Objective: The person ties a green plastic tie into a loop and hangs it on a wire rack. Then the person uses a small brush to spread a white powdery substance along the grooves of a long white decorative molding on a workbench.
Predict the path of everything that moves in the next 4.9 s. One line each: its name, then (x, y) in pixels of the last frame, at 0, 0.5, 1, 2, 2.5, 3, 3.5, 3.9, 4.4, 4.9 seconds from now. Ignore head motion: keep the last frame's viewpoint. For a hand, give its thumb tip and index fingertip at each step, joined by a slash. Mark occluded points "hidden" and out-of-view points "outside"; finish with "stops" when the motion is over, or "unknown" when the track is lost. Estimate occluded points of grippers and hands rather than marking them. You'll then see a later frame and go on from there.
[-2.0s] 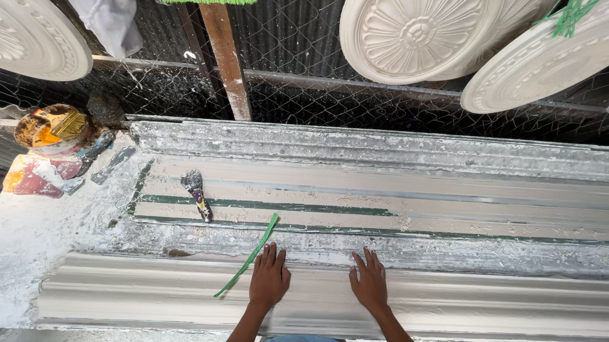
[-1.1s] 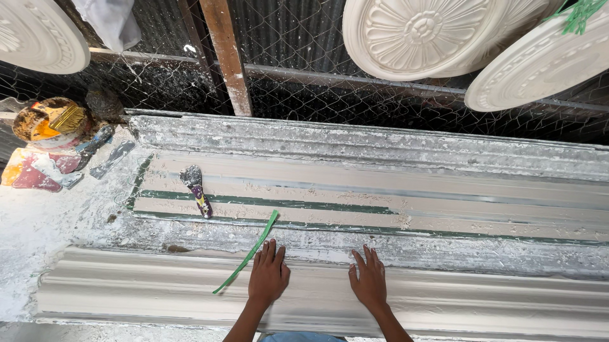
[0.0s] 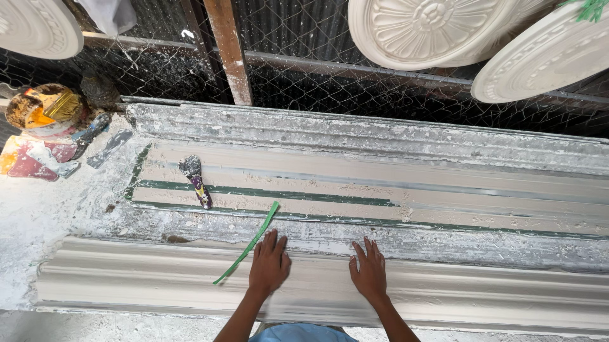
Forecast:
green plastic tie strip: (251, 245) (284, 227) (301, 263) (302, 280) (299, 276) (302, 258) (300, 267) (284, 289) (280, 283) (270, 276)
left hand: (284, 255)/(282, 237) (285, 231)/(284, 229) (298, 254)/(300, 254) (296, 270)/(297, 273) (294, 267)/(294, 268) (293, 262)/(292, 255) (290, 271)/(288, 261) (284, 329)/(307, 292) (311, 312)/(310, 291) (312, 314)/(305, 290)
right hand: (353, 258)/(355, 244) (344, 267)/(345, 250) (306, 254)/(304, 253) (303, 266)/(301, 266) (305, 261)/(302, 252) (301, 270)/(298, 241) (294, 282)/(297, 238) outside/(320, 213) outside/(310, 217) outside/(305, 217)

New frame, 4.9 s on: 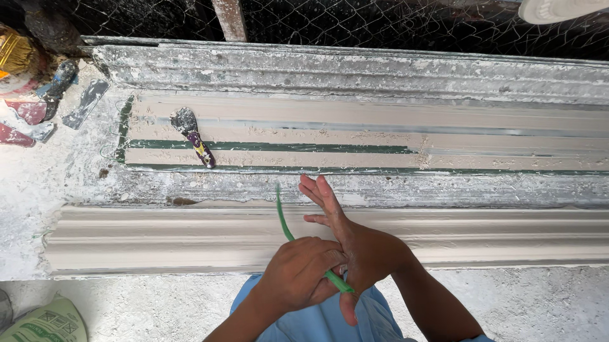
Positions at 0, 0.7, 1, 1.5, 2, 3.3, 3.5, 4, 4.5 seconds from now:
green plastic tie strip: (297, 243) (286, 229) (294, 228) (308, 229) (300, 232) (328, 205) (328, 212) stops
left hand: (347, 280)/(340, 259) (333, 257)/(336, 247) (336, 256)/(335, 238) (339, 272)/(342, 263) (335, 274)/(342, 260) (321, 218)/(324, 214) (323, 218)/(323, 215) (315, 213)/(317, 209) (313, 216)/(313, 213)
right hand: (365, 317)/(332, 178) (341, 298)/(317, 180) (351, 296)/(321, 175) (370, 315)/(316, 186) (365, 318)/(312, 192) (329, 213)/(327, 210) (328, 209)/(327, 209) (328, 209)/(330, 182) (321, 215)/(318, 203)

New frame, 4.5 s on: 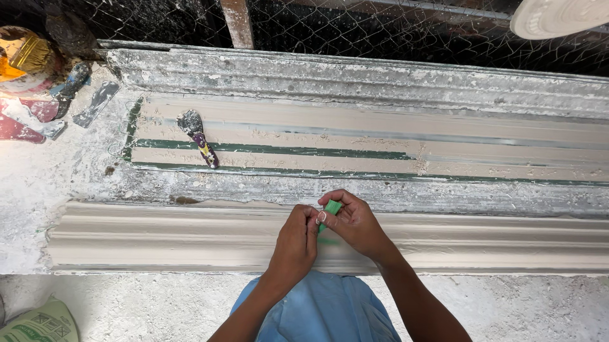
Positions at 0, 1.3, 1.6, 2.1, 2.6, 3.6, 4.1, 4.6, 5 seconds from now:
green plastic tie strip: (328, 214) (324, 206) (325, 204) (338, 203) (415, 194) (343, 226) (467, 200) (354, 214) (363, 190)
thin green plastic strand: hidden hidden hidden (320, 209) (282, 201) stops
thin green plastic strand: hidden hidden hidden hidden hidden hidden (307, 193) (282, 203) (282, 203)
left hand: (315, 217)/(316, 214) (317, 217)/(317, 204) (319, 213)/(318, 207) (307, 199)/(307, 198) (255, 172)/(251, 163) (341, 208)/(334, 202) (263, 181)/(264, 184) (310, 188)/(309, 174) (355, 206)/(354, 190)
right hand: (323, 216)/(320, 205) (324, 213)/(322, 212) (325, 209)/(321, 206) (340, 208)/(338, 210) (427, 189)/(420, 189) (342, 209)/(340, 204) (497, 197)/(489, 202) (374, 197)/(374, 197) (354, 197)/(357, 193)

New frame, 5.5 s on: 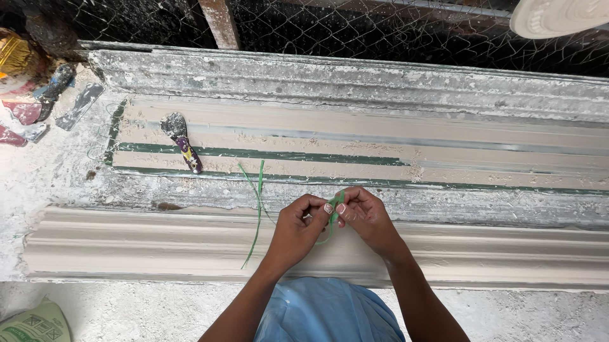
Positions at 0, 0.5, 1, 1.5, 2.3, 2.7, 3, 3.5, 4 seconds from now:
green plastic tie strip: (335, 211) (339, 207) (392, 196) (369, 236) (340, 227) (320, 206) (307, 204) (284, 216) (290, 187)
thin green plastic strand: hidden hidden (296, 206) (255, 202) (207, 181) stops
left hand: (328, 210)/(330, 209) (329, 211)/(333, 208) (254, 185)/(254, 186) (253, 174)/(236, 161) (329, 241)/(341, 238) (313, 218)/(323, 227) (303, 222)/(312, 227) (261, 226)/(273, 208) (257, 191)/(261, 191)
right hand: (340, 210)/(340, 206) (339, 209)/(335, 202) (436, 177)/(436, 177) (397, 179)/(388, 184) (357, 179)/(349, 183) (326, 194)/(311, 197) (316, 196)/(300, 198) (285, 216)/(284, 215) (283, 199)/(278, 186)

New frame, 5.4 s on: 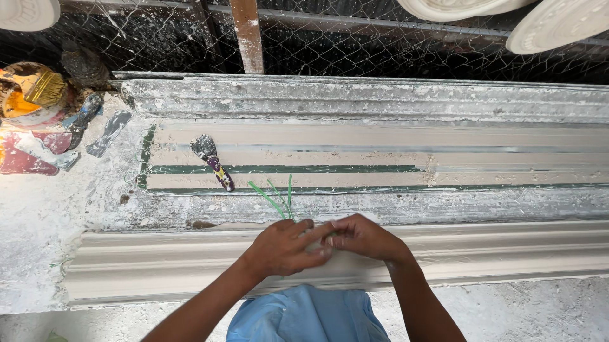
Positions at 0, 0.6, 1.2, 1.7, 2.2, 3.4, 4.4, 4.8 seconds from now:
green plastic tie strip: (328, 239) (327, 231) (327, 224) (326, 234) (323, 223) (321, 221) (319, 237) (311, 221)
left hand: (319, 253)/(325, 250) (321, 227)/(324, 226) (319, 231)/(321, 222) (321, 233)/(324, 234) (322, 227)/(320, 223) (308, 222)/(311, 229) (298, 260)/(312, 267) (284, 215)/(300, 213)
right hand: (330, 244)/(322, 242) (327, 227)/(331, 222) (331, 227)/(333, 223) (330, 227)/(331, 218) (326, 223)/(325, 216) (333, 225)/(327, 229) (351, 223)/(342, 221) (347, 223)/(347, 230)

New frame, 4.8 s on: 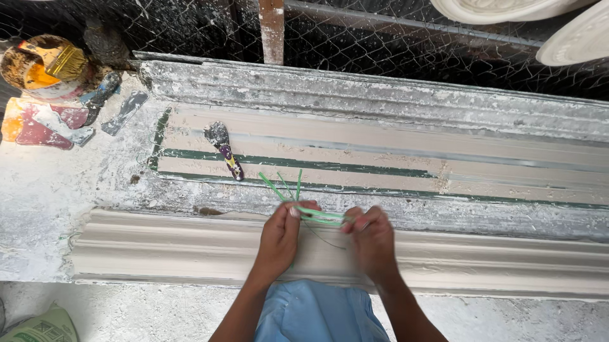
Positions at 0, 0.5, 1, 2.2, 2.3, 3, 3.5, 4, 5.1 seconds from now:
green plastic tie strip: (322, 217) (325, 229) (332, 226) (336, 219) (336, 219) (336, 219) hidden hidden hidden
thin green plastic strand: (299, 195) (299, 195) (299, 195) (303, 211) (305, 211) (337, 244) (331, 232) (325, 221) (336, 209)
left hand: (295, 208)/(311, 207) (314, 220)/(306, 223) (319, 238)/(330, 243) (320, 238)/(321, 236) (320, 237)/(324, 231) (322, 232)/(326, 232) (323, 220)/(326, 220) (312, 226)/(313, 206) (323, 234)/(321, 227)
right hand: (358, 222)/(357, 229) (343, 228)/(346, 229) (350, 209)/(349, 214) (360, 203)/(365, 198) (364, 202)/(362, 202) (351, 199)/(340, 206) (335, 205)/(318, 202) (325, 217)/(318, 221) (329, 215)/(317, 213)

